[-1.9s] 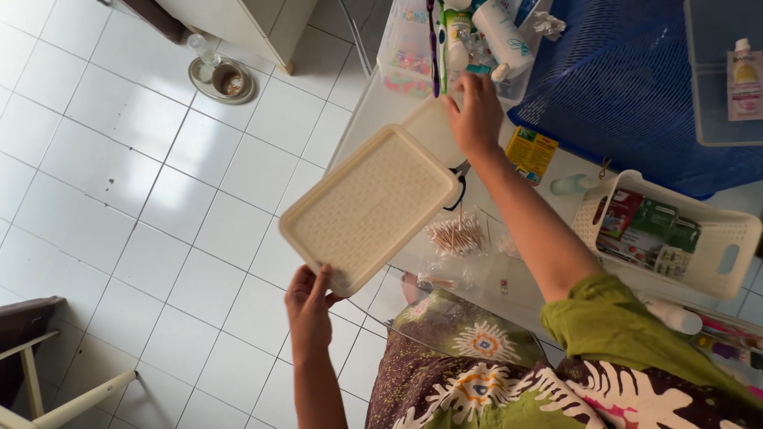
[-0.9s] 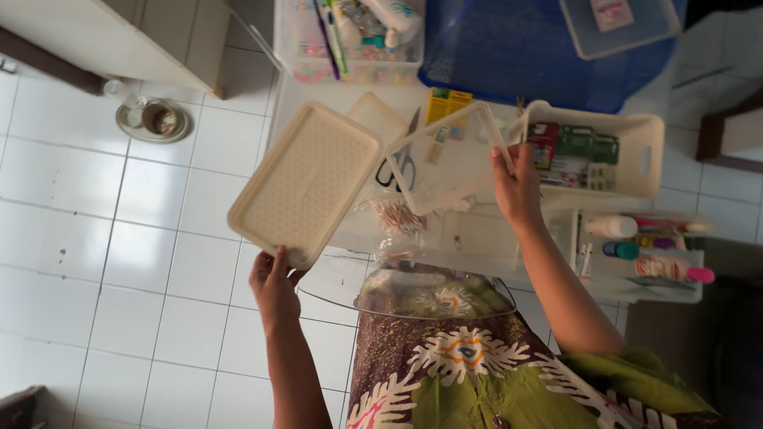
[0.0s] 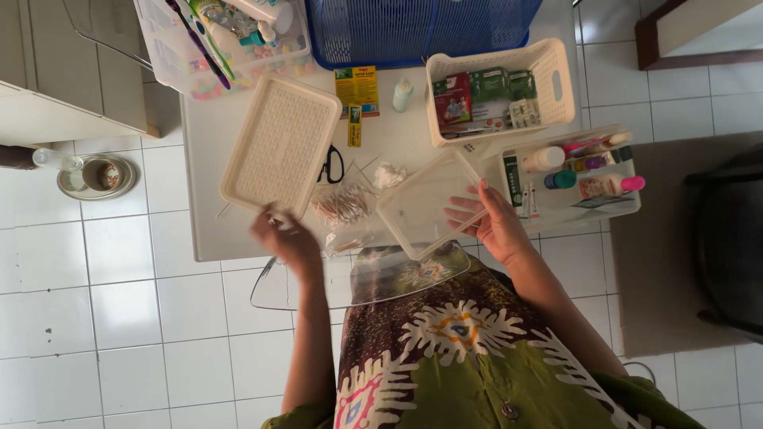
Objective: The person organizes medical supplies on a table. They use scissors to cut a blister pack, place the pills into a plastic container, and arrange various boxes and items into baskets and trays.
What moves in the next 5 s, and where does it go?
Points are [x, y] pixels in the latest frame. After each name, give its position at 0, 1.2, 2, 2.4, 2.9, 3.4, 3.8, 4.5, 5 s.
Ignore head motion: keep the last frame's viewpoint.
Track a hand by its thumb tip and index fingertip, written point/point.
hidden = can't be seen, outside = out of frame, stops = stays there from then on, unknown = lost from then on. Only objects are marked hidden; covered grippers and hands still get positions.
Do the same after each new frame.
translucent rectangular plastic container: [432, 203] [422, 189] [420, 192] [408, 182] [407, 175] [422, 152] [336, 186] [352, 187] [373, 176]
crumpled white tissue: [389, 175] [439, 161] [391, 188] [407, 225] [376, 186] hidden hidden [351, 244] [365, 230]
small cut piece of pill blister pack: [404, 214] [404, 214] [404, 214] [404, 214] [404, 214] [404, 214] [404, 214] [400, 211] [427, 175]
left hand: [282, 206]/[283, 205] [451, 193]/[460, 179] [402, 197]/[405, 185] [406, 224]/[418, 218] [387, 212]/[395, 200] [364, 207]/[362, 200] [324, 224]/[322, 214] [337, 218]/[334, 207] [357, 201]/[356, 194]
right hand: [488, 183]/[469, 186] [477, 165]/[458, 169] [457, 158]/[442, 147] [449, 158]/[436, 144] [444, 168]/[442, 137] [477, 136]/[469, 121] [412, 192]/[408, 180] [407, 212]/[404, 206] [432, 174]/[432, 170]

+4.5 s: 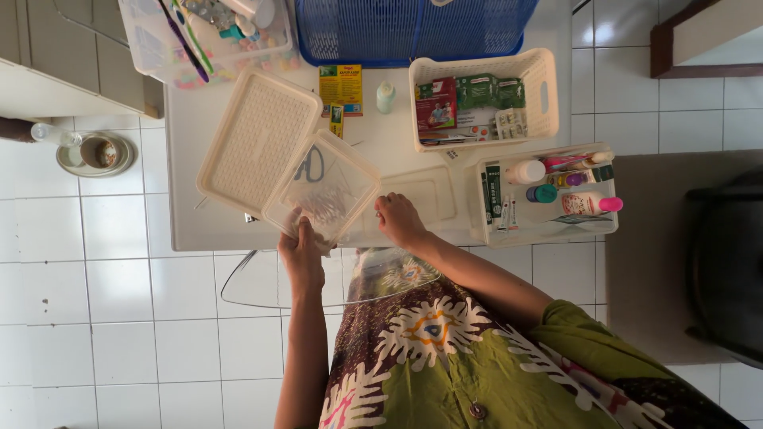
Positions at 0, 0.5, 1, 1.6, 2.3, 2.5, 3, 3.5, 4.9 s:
translucent rectangular plastic container: [322, 189] [344, 181] [397, 148] [402, 171] [423, 152] [401, 181] [394, 201] [400, 195] [406, 197]
crumpled white tissue: [324, 244] [342, 228] [386, 197] [323, 161] [388, 216] [344, 205] [319, 200] [294, 194] [257, 171]
small cut piece of pill blister pack: [379, 213] [409, 176] [503, 106] hidden hidden hidden hidden hidden hidden
left hand: [304, 220]/[304, 208] [325, 204]/[327, 196] [375, 171]/[373, 162] [322, 179]/[315, 146] [380, 231]/[391, 215] [354, 219]/[349, 194] [369, 212]/[378, 205] [296, 203]/[293, 188] [266, 189]/[258, 190]
right hand: [383, 216]/[380, 209] [406, 181]/[407, 176] [503, 111]/[503, 103] [439, 158]/[433, 132] [424, 187]/[410, 177] [416, 200]/[409, 178] [420, 209]/[412, 188] [447, 187]/[438, 171] [436, 181]/[433, 197]

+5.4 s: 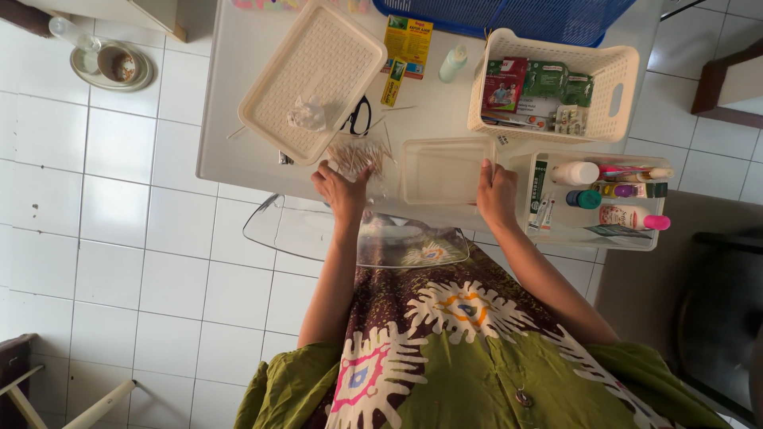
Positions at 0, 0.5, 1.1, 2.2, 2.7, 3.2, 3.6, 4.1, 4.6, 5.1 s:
crinkled clear plastic wrapper: [373, 193] [389, 199] [437, 165] [416, 186] [393, 183] [352, 86] outside hidden hidden hidden
small bunch of cotton swabs: hidden hidden hidden hidden hidden [289, 146] [288, 111] [296, 113] [321, 174] [340, 170]
left hand: [372, 169]/[322, 161] [354, 165]/[360, 171] [406, 176]/[402, 171] [414, 186]/[408, 179] [409, 184]/[403, 181] [277, 148]/[282, 138] [277, 110]/[282, 104] [284, 109]/[292, 106] [314, 169]/[318, 169] [343, 166]/[342, 169]
right hand: [482, 163]/[486, 171] [422, 208]/[425, 176] [422, 191]/[418, 172] [419, 191]/[418, 151] [419, 164]/[403, 164] [394, 77]/[394, 81] outside [361, 123]/[369, 108] [363, 178]/[368, 132] [364, 178]/[370, 129]

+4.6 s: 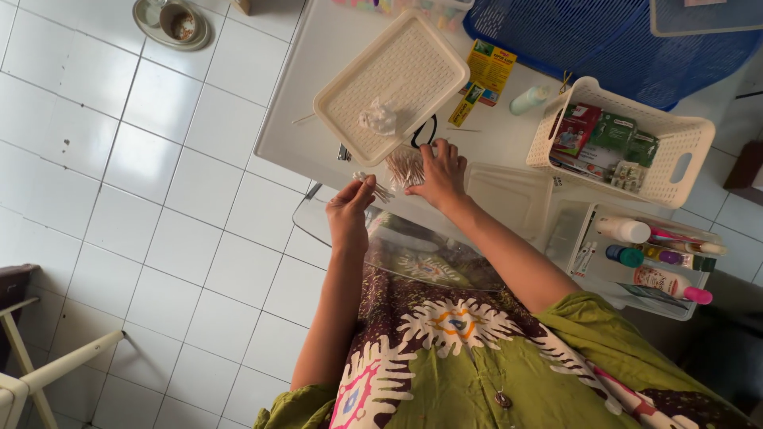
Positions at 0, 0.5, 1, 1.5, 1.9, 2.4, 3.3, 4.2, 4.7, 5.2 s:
clear bag full of cotton swabs: [407, 169] [406, 167] [423, 181] [477, 188] [529, 180] [495, 220] [510, 201] [507, 206] [513, 215] [516, 205]
small bunch of cotton swabs: [374, 187] [387, 183] [399, 187] [453, 182] [476, 178] [482, 222] [500, 220] hidden hidden [490, 199]
left hand: [369, 181]/[372, 181] [392, 179]/[389, 181] [408, 192]/[406, 197] [459, 191]/[456, 183] [484, 180]/[484, 172] [493, 219]/[487, 218] [512, 222]/[505, 216] [510, 217]/[509, 217] [513, 224]/[500, 224] [498, 205]/[489, 215]
right hand: [407, 194]/[423, 151] [407, 194]/[425, 148] [442, 170]/[447, 148] [521, 188]/[508, 179] [541, 204]/[533, 195] [490, 236]/[488, 224] [516, 233]/[509, 221] [520, 230]/[520, 230] [516, 233]/[512, 235] [539, 222]/[532, 229]

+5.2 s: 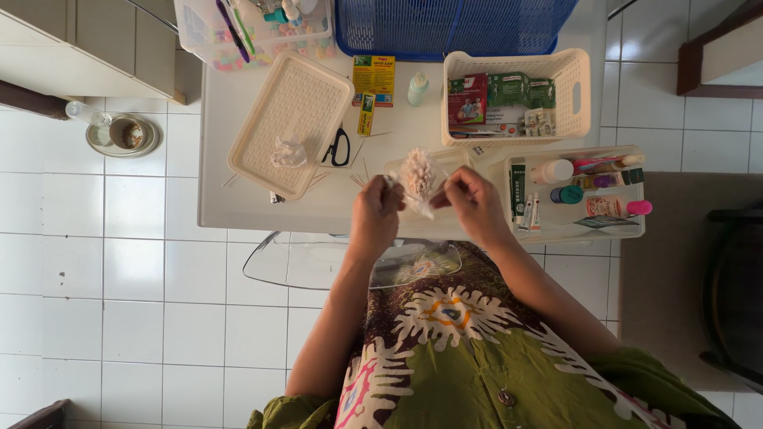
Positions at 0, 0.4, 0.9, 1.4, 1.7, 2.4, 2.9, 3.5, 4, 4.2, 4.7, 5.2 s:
clear bag full of cotton swabs: [417, 179] [421, 181] [415, 182] [413, 166] [410, 173] [419, 163] [422, 195] [445, 193] [447, 193] [444, 202] [443, 198] [452, 194]
small bunch of cotton swabs: [392, 182] [381, 178] [390, 177] [400, 182] [420, 185] hidden hidden hidden hidden hidden hidden hidden
left hand: [400, 185]/[398, 197] [393, 182]/[390, 175] [403, 174]/[404, 174] [412, 178]/[409, 172] [415, 188]/[414, 175] [402, 190]/[403, 185] [393, 185]/[385, 180] [447, 181]/[447, 173] [443, 186]/[441, 182] [445, 190]/[446, 182] [444, 193]/[444, 188] [440, 190]/[440, 184]
right hand: [443, 186]/[441, 194] [439, 183]/[443, 184] [426, 189]/[428, 187] [420, 196]/[420, 194] [427, 192]/[426, 188] [444, 175]/[442, 164] [462, 171]/[455, 167] [460, 182]/[457, 172] [454, 186]/[452, 178] [456, 186]/[450, 176] [455, 192]/[454, 182] [469, 180]/[470, 175]

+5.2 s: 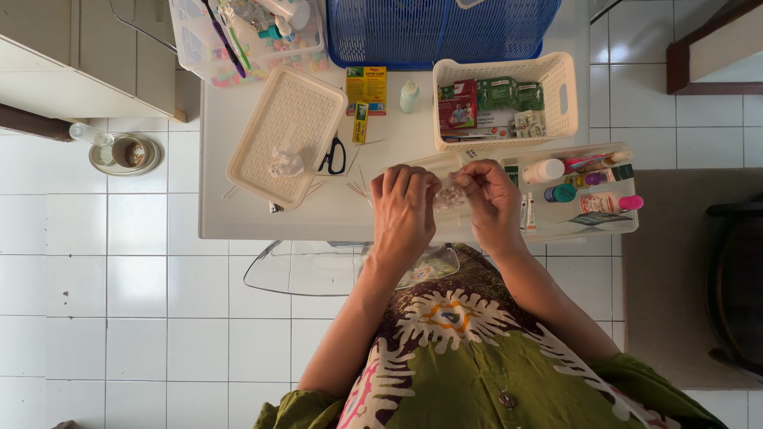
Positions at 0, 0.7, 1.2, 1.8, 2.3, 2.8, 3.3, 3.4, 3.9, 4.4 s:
translucent rectangular plastic container: [432, 181] [432, 181] [432, 181] [432, 181] [432, 181] [423, 182] [428, 178] [434, 172] [447, 175] [428, 182]
flat translucent container lid: hidden hidden hidden hidden hidden hidden hidden [423, 213] [399, 202] [309, 197]
clear bag full of cotton swabs: [445, 194] [447, 191] [442, 200] [426, 206] [404, 193] [429, 188] [438, 183] [437, 178] [452, 179] [433, 187]
left hand: [432, 190]/[431, 184] [406, 198]/[406, 192] [405, 194]/[395, 195] [405, 187]/[404, 185] [392, 190]/[387, 196] [411, 185]/[402, 182] [421, 187]/[422, 175] [373, 180]/[373, 175] [378, 209]/[373, 211] [276, 228]/[274, 229]
right hand: [461, 180]/[462, 176] [489, 162]/[488, 161] [488, 164]/[486, 162] [453, 192]/[441, 174] [477, 174]/[479, 160] [454, 197]/[461, 179] [462, 194]/[464, 175] [470, 186]/[472, 168] [486, 187]/[487, 169] [465, 197]/[469, 179]

